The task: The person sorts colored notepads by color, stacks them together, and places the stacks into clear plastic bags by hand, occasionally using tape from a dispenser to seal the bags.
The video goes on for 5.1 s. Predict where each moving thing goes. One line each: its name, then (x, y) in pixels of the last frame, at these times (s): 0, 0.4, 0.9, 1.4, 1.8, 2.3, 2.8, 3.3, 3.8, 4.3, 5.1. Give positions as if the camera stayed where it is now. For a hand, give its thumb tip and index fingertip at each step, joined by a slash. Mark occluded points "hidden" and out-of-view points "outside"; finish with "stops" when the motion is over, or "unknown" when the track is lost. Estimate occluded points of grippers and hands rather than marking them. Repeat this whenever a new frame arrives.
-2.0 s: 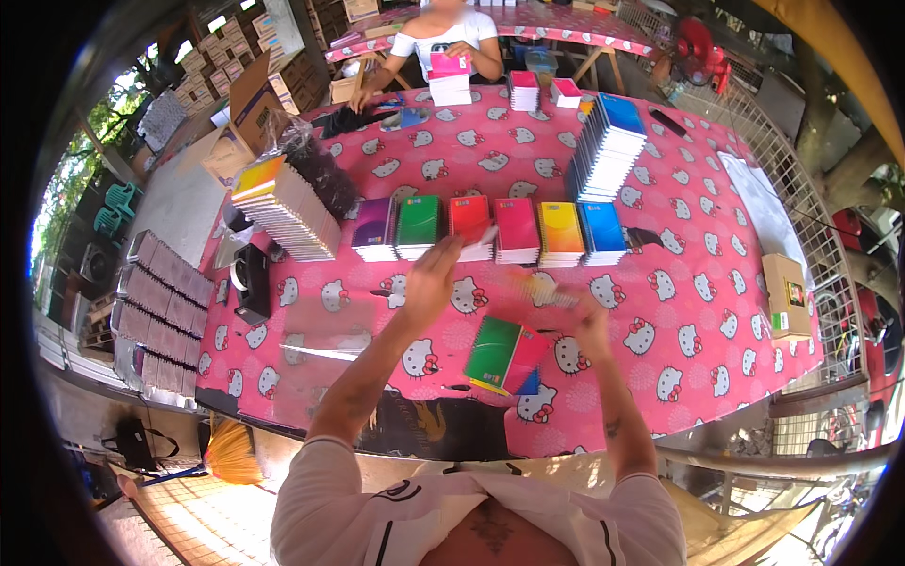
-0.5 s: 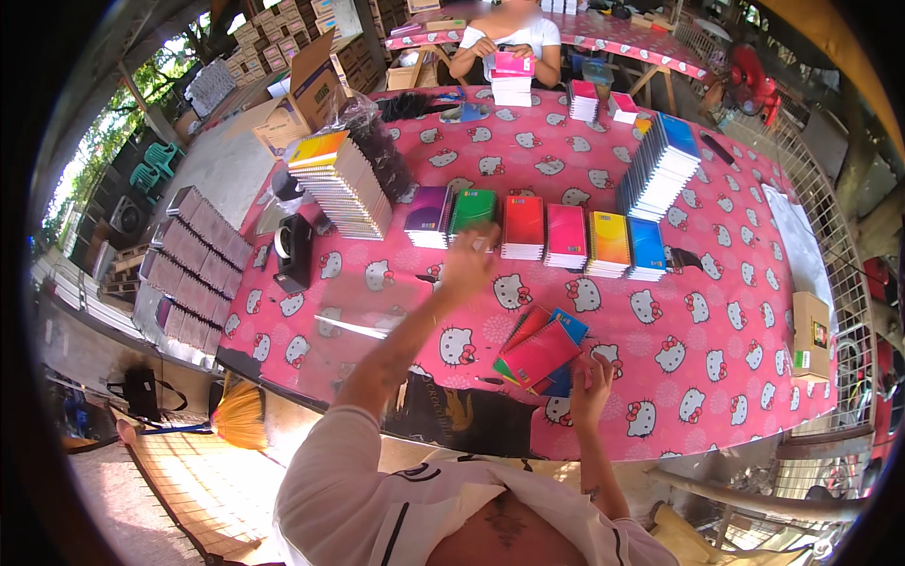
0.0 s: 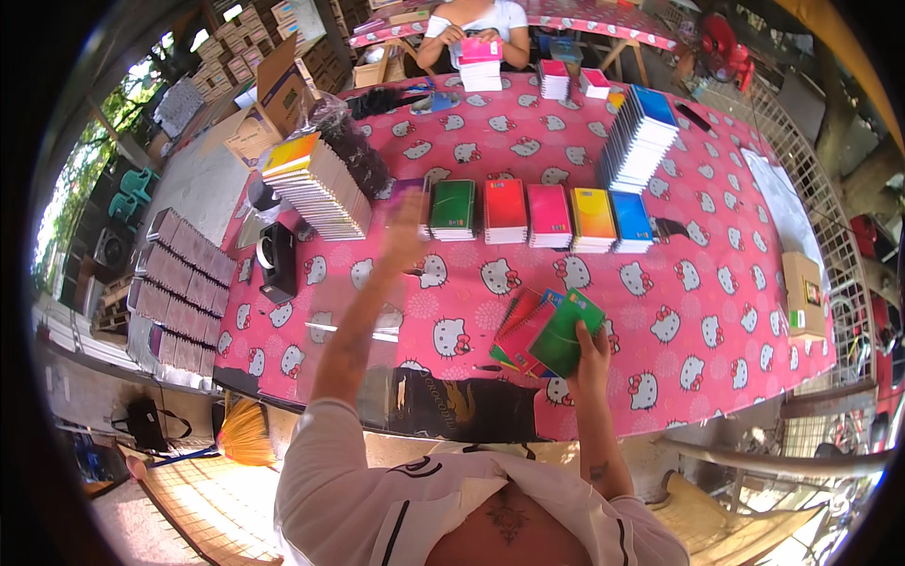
stack of assorted spiral notepads: (537, 334) (551, 333) (506, 359) (457, 379) (455, 388) (461, 388) (441, 390) (358, 333) stops
green notepad: (567, 333) (567, 339) (534, 350) hidden hidden hidden hidden hidden hidden hidden hidden
purple notepad: (407, 201) (542, 324) (505, 349) hidden hidden hidden hidden hidden hidden hidden hidden
left hand: (430, 231)/(425, 195) (525, 359)/(540, 338) (478, 375)/(483, 339) (464, 396)/(462, 338) (462, 399)/(459, 343) (462, 402)/(458, 347) (452, 408)/(444, 360) (355, 310)/(357, 318) (334, 312)/(341, 322) (331, 380)/(333, 375) (336, 319)/(338, 320)
right hand: (583, 324)/(582, 308) (582, 332)/(594, 327) (526, 349)/(538, 328) (462, 401)/(512, 350) (457, 399)/(508, 349) (455, 397)/(486, 359) (444, 401)/(463, 353) (403, 370)/(412, 317) (400, 329)/(406, 325) (375, 385)/(378, 380) (405, 331)/(405, 335)

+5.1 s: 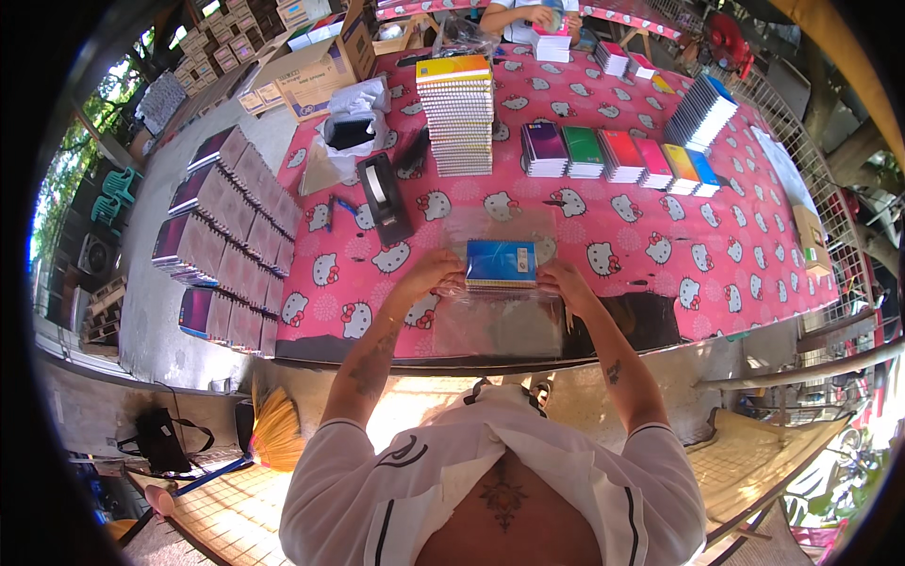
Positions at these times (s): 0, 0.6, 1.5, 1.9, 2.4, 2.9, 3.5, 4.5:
left hand: (460, 263)/(460, 265) (439, 276)/(440, 265) (499, 226)/(498, 221) (498, 268)/(500, 263) (493, 298)/(496, 262) (389, 217)/(385, 217) (464, 245)/(460, 253) (465, 274)/(464, 256)
right hand: (544, 265)/(540, 271) (482, 308)/(487, 276) (486, 308)/(483, 277) (482, 310)/(485, 279) (505, 289)/(505, 258) (513, 292)/(511, 266) (510, 295)/(510, 277) (543, 214)/(525, 221)

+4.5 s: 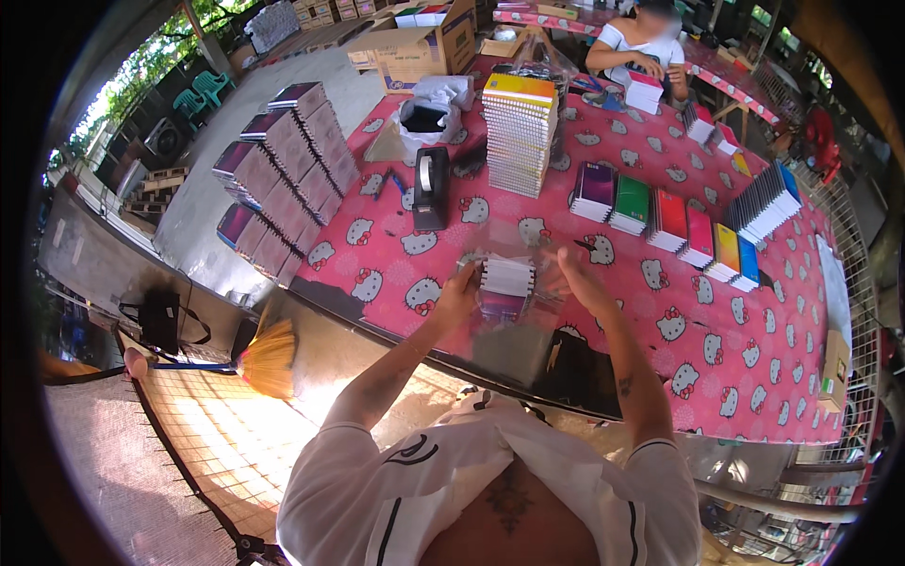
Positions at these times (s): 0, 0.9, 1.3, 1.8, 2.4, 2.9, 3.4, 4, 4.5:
clear plastic wrapper: (505, 284) (487, 272) (500, 281) (505, 279) (505, 276) (504, 285) stops
left hand: (476, 280)/(482, 264) (453, 245)/(460, 240) (483, 264)/(491, 258) (490, 266)/(497, 257) (481, 257)/(486, 252) (481, 260)/(487, 251) (492, 261)/(498, 256) (499, 261)/(491, 246) (495, 284)/(498, 246)
right hand: (559, 250)/(547, 252) (482, 286)/(494, 261) (530, 272)/(557, 245) (517, 309)/(532, 272) (537, 281)/(544, 267) (529, 272)/(511, 267) (514, 309)/(518, 277) (522, 245)/(518, 242) (509, 284)/(504, 254)

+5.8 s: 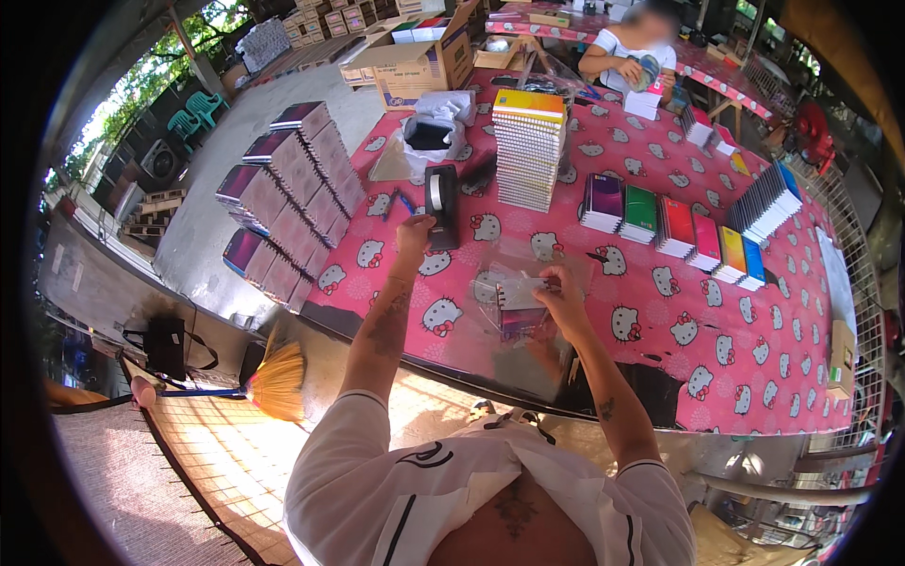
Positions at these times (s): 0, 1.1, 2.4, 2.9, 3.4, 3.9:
stack of assorted spiral notepads: (522, 304) (522, 303) (511, 318) (506, 319) (512, 318) (523, 326)
clear plastic wrapper: (518, 301) (521, 300) (505, 308) (502, 309) (512, 311) (524, 319)
left hand: (431, 218)/(431, 221) (523, 250)/(516, 245) (421, 229)/(425, 232) (427, 243)/(429, 243) (499, 293)/(508, 282) (524, 301)/(530, 298)
right hand: (534, 292)/(542, 275) (535, 292)/(545, 276) (521, 295)/(529, 275) (492, 323)/(500, 302) (496, 321)/(502, 298) (526, 350)/(531, 322)

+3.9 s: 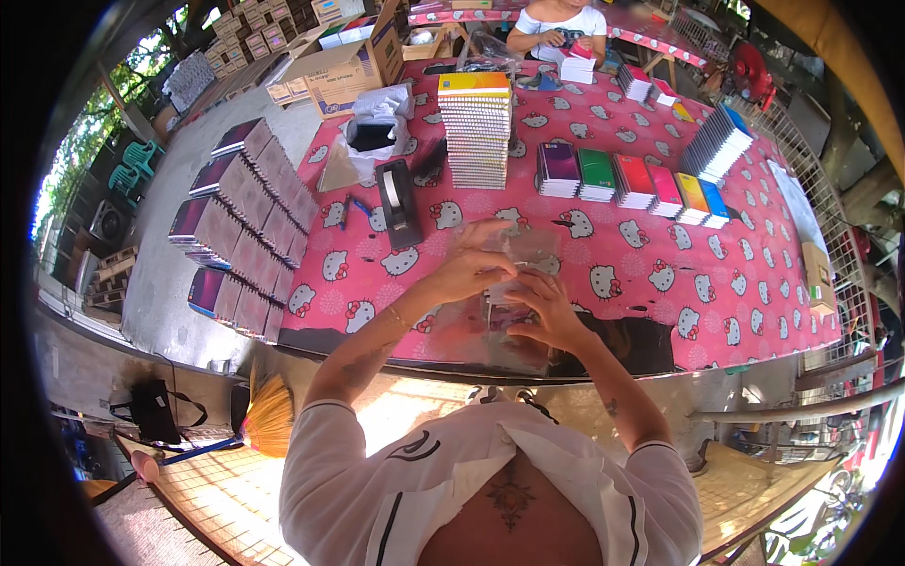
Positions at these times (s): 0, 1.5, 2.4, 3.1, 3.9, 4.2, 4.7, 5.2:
stack of assorted spiral notepads: (511, 303) (508, 301) (507, 303) (478, 301) (201, 284) (201, 284) hidden hidden
clear plastic wrapper: (511, 296) (507, 294) (507, 298) (478, 301) (201, 284) (201, 284) hidden hidden
blue notepad: hidden hidden (715, 200) (715, 200) (715, 200) (715, 200) (738, 201) (711, 286)
yellow notepad: hidden hidden (692, 192) (692, 192) (692, 192) (692, 192) (701, 190) (644, 287)
left hand: (505, 278)/(510, 274) (497, 271)/(490, 248) (506, 278)/(500, 262) (466, 323)/(438, 280) (277, 235)/(246, 236) (644, 258)/(648, 223) (699, 206)/(702, 199) (634, 226)/(630, 215)
right hand: (516, 326)/(516, 298) (517, 288)/(518, 262) (513, 289)/(513, 260) (558, 272)/(530, 253) (596, 280)/(603, 266) (683, 242)/(695, 223) (731, 233)/(731, 224) (657, 220)/(653, 204)

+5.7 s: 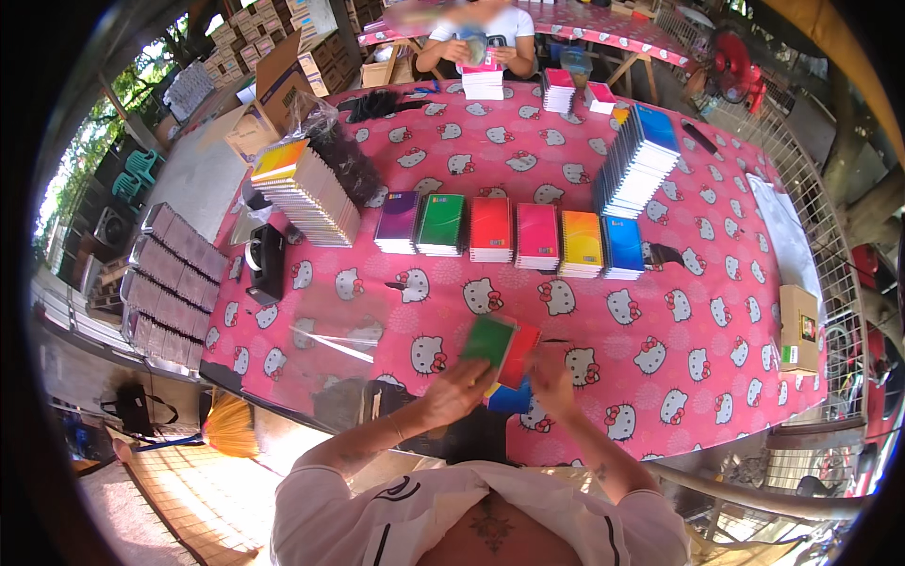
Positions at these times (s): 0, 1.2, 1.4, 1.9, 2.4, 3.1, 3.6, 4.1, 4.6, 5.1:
stack of assorted spiral notepads: (506, 371) (506, 371) (506, 371) (506, 371) (505, 367) (452, 428) (433, 437) (431, 439) (440, 431) (443, 432)
blue notepad: (622, 243) (574, 303) (505, 358) (510, 386) hidden hidden hidden hidden hidden hidden
red notepad: (491, 222) (491, 222) (474, 225) (511, 354) (511, 354) hidden hidden hidden hidden hidden
purple notepad: (397, 215) (397, 215) (397, 215) (397, 214) (487, 287) (484, 394) hidden hidden hidden hidden
left hand: (488, 386)/(495, 370) (450, 250)/(458, 224) (456, 254)/(468, 236) (393, 217)/(374, 219) (474, 272)/(490, 258) (447, 404)/(464, 396) (455, 426)/(447, 366) (453, 427)/(446, 369) (452, 429)/(450, 365) (459, 431)/(463, 383)
right hand: (531, 365)/(529, 350) (572, 346)/(572, 334) (494, 394)/(492, 377) (555, 372)/(564, 356) (551, 358)/(562, 344) (488, 391)/(489, 376) (447, 424)/(496, 373) (445, 428)/(494, 377) (444, 419)/(472, 382) (445, 415)/(473, 378)

